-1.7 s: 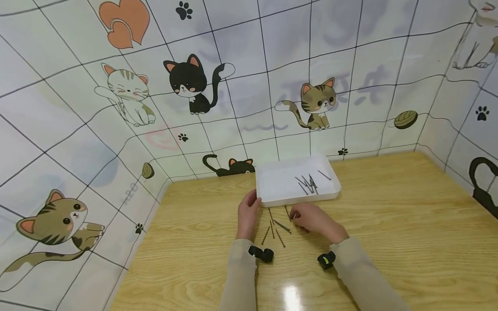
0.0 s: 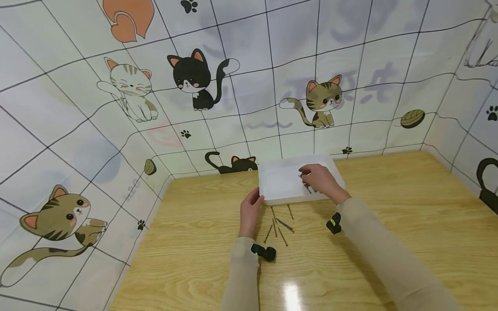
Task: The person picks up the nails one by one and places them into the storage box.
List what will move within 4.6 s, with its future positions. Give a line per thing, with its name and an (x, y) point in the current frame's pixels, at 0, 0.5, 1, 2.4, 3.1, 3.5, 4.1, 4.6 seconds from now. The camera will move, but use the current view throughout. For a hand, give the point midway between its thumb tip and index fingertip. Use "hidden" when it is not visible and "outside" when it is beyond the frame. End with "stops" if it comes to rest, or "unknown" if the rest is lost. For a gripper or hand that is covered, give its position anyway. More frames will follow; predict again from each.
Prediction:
right hand: (304, 174) (300, 173) (297, 175) (299, 174) (293, 171) (292, 175) (295, 191) (295, 203)

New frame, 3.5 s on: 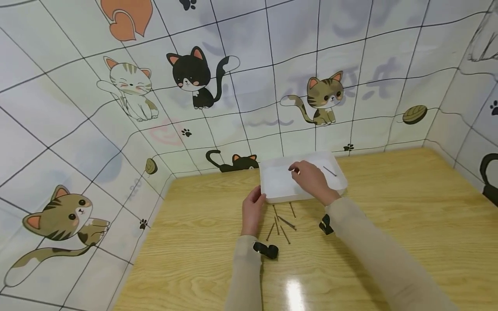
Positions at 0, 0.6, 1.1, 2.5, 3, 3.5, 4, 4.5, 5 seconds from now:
dark metal nail: (293, 209) (293, 209) (293, 209) (289, 207) (286, 208) (286, 207) (286, 206) (287, 195) (290, 173)
right hand: (293, 173) (297, 189) (297, 201) (291, 209) (291, 212) (294, 219) (291, 211) (290, 196) (292, 174)

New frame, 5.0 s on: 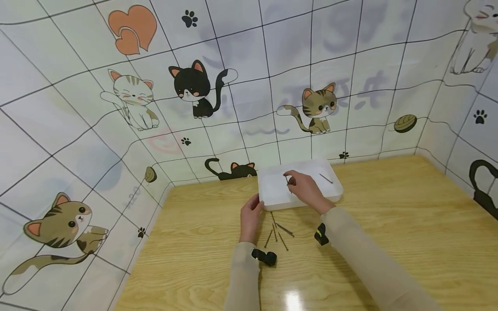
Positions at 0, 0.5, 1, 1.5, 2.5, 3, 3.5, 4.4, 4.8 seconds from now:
dark metal nail: (287, 180) (287, 179) (288, 184) (289, 187) (289, 188) stops
right hand: (289, 180) (289, 180) (291, 184) (291, 187) (292, 187) (291, 184) (289, 180) (283, 196) (283, 209)

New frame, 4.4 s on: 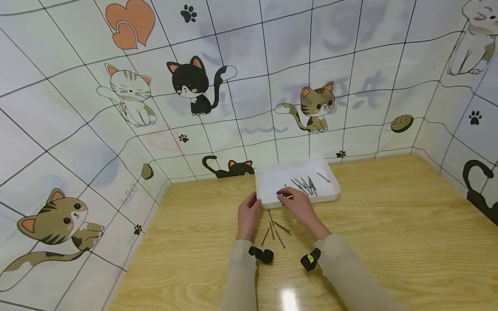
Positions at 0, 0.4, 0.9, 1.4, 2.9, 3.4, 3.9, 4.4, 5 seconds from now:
dark metal nail: (282, 227) (282, 227) (282, 227) (280, 225) (282, 217) (284, 216) (280, 205) (278, 181) (279, 178)
right hand: (280, 194) (280, 207) (281, 219) (281, 226) (285, 216) (286, 215) (283, 205) (279, 180) (281, 178)

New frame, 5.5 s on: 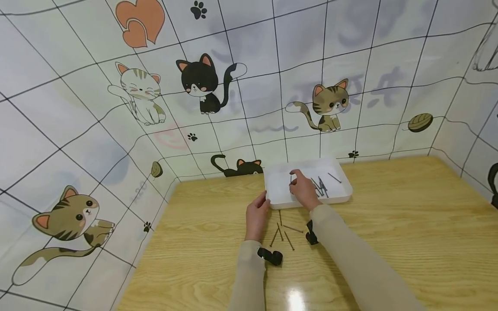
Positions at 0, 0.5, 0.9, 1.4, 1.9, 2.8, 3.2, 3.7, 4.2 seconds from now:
dark metal nail: (291, 179) (289, 188) (289, 190) (289, 189) (289, 189) (289, 189) (289, 189) (287, 189) (277, 185)
right hand: (293, 180) (292, 188) (292, 190) (291, 190) (292, 191) (293, 191) (293, 190) (290, 185) (291, 182)

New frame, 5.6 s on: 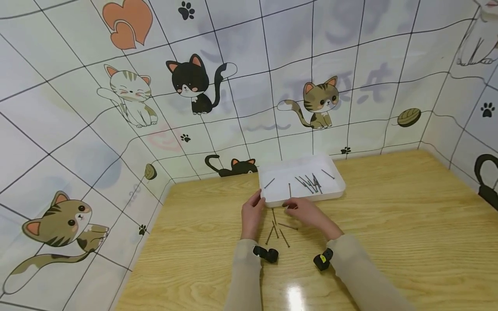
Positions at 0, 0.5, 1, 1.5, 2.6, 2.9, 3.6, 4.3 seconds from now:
dark metal nail: (289, 226) (289, 226) (289, 226) (284, 226) (286, 223) (287, 223) (288, 222) (287, 204)
right hand: (287, 208) (286, 217) (287, 224) (289, 225) (288, 225) (289, 224) (291, 224) (289, 205)

